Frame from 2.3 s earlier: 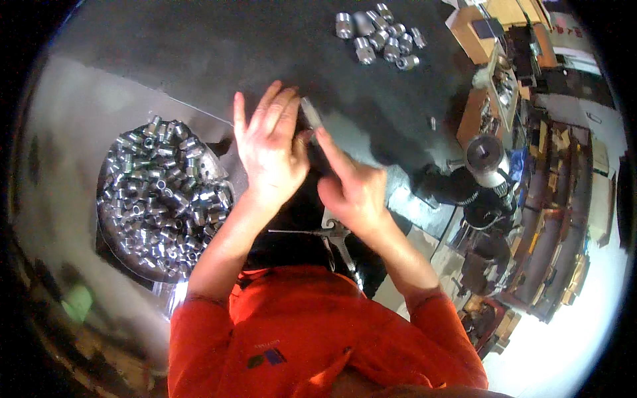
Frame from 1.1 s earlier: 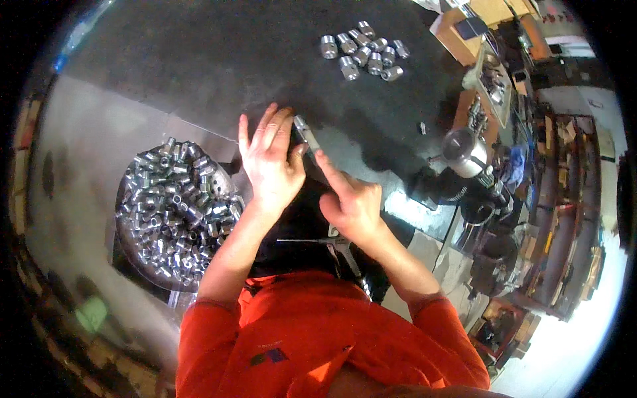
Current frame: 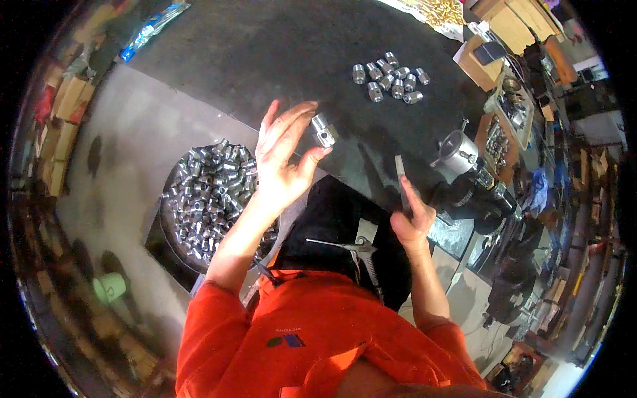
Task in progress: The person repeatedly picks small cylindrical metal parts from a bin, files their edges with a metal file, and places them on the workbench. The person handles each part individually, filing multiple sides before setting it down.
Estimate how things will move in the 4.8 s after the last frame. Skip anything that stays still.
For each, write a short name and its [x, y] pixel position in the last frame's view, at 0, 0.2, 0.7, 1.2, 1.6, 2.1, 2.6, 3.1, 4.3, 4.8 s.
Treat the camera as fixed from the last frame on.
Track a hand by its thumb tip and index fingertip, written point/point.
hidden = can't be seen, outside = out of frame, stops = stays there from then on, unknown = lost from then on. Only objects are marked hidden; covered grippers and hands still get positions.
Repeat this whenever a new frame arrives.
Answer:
cylindrical steel fitting: [322, 130] [330, 103] [349, 86] [365, 73] stops
cylindrical steel fitting: hidden hidden hidden hidden hidden [206, 156] [346, 142] [347, 140] hidden [334, 147]
left hand: [328, 146]/[312, 110] [330, 118]/[323, 91] [376, 80]/[361, 69] [194, 170]/[192, 157] [204, 167]/[200, 162] [217, 164]/[213, 158] [340, 138]/[347, 130] [335, 143]/[341, 130] [363, 142]/[345, 130] [330, 157]/[334, 137]

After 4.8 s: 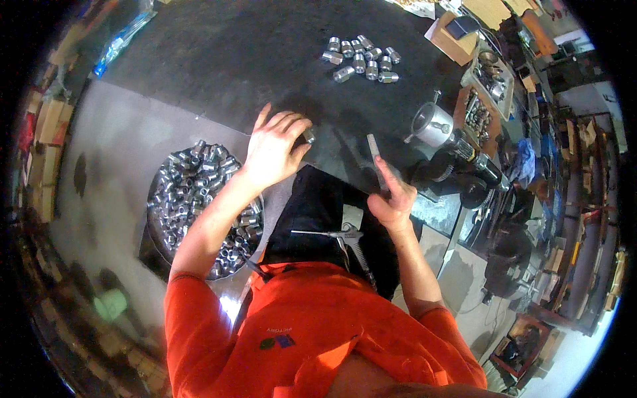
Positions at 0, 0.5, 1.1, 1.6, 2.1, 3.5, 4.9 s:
flat metal file: [378, 161] [374, 161] [343, 148] [311, 144] [304, 137] [334, 166] [297, 132]
cylindrical steel fitting: [309, 135] [303, 133] [287, 121] stops
left hand: [305, 145]/[307, 125] [301, 145]/[301, 124] [294, 131]/[280, 112] [295, 141]/[286, 117] [295, 140]/[285, 117] [297, 133]/[283, 114] [291, 139]/[283, 115]
right hand: [375, 193]/[379, 156] [374, 192]/[374, 155] [354, 182]/[341, 142] [325, 177]/[307, 137] [318, 169]/[301, 131] [348, 193]/[331, 157] [310, 163]/[296, 128]

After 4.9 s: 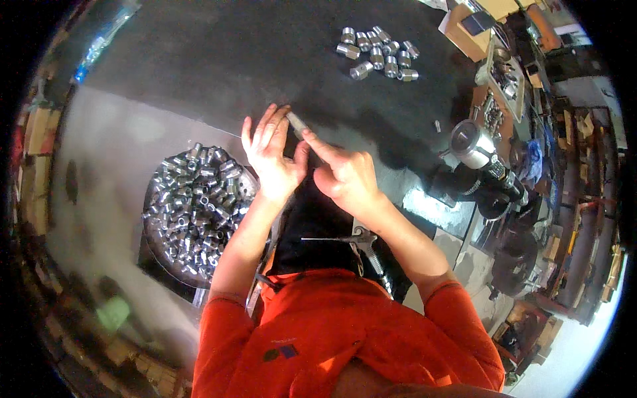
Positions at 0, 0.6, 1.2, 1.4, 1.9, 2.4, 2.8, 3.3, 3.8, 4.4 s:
flat metal file: [308, 136] [383, 158] [383, 161] [382, 161] [384, 160] [385, 159] [381, 158] [376, 148] [373, 153] [385, 151]
cylindrical steel fitting: [296, 126] [310, 143] [326, 135] [324, 132] [321, 105] [336, 55] [336, 51] [330, 55] stops
left hand: [300, 142]/[290, 116] [319, 156]/[304, 119] [323, 153]/[323, 110] [316, 141]/[319, 105] [329, 84]/[328, 84] [344, 64]/[343, 56] [342, 58]/[334, 44] [339, 58]/[329, 52] [198, 147]/[189, 141] [217, 152]/[221, 136]
right hand: [323, 170]/[308, 132] [389, 194]/[383, 155] [388, 197]/[384, 159] [386, 197]/[383, 160] [389, 195]/[385, 158] [393, 195]/[387, 156] [391, 190]/[382, 152] [384, 175]/[377, 140] [383, 180]/[370, 150] [394, 185]/[383, 149]

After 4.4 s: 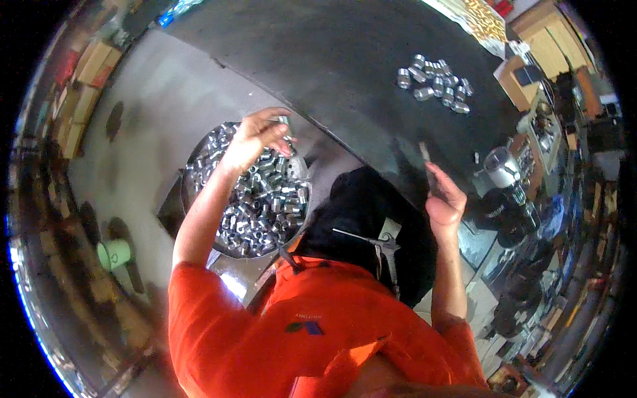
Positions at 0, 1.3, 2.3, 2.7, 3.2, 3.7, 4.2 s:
flat metal file: [429, 167] [424, 174] [419, 177] [397, 148] [389, 150] [385, 145] [381, 136]
cylindrical steel fitting: [285, 127] [397, 138] [379, 128] [377, 129] [380, 131] [379, 130] [373, 129]
left hand: [286, 127]/[291, 115] [398, 148]/[407, 133] [381, 144]/[378, 118] [377, 142]/[376, 114] [374, 145]/[375, 118] [370, 144]/[374, 118] [369, 142]/[372, 118]
right hand: [430, 199]/[428, 165] [427, 208]/[422, 174] [419, 205]/[419, 166] [401, 182]/[397, 139] [396, 186]/[390, 141] [392, 186]/[387, 141] [383, 174]/[382, 129]

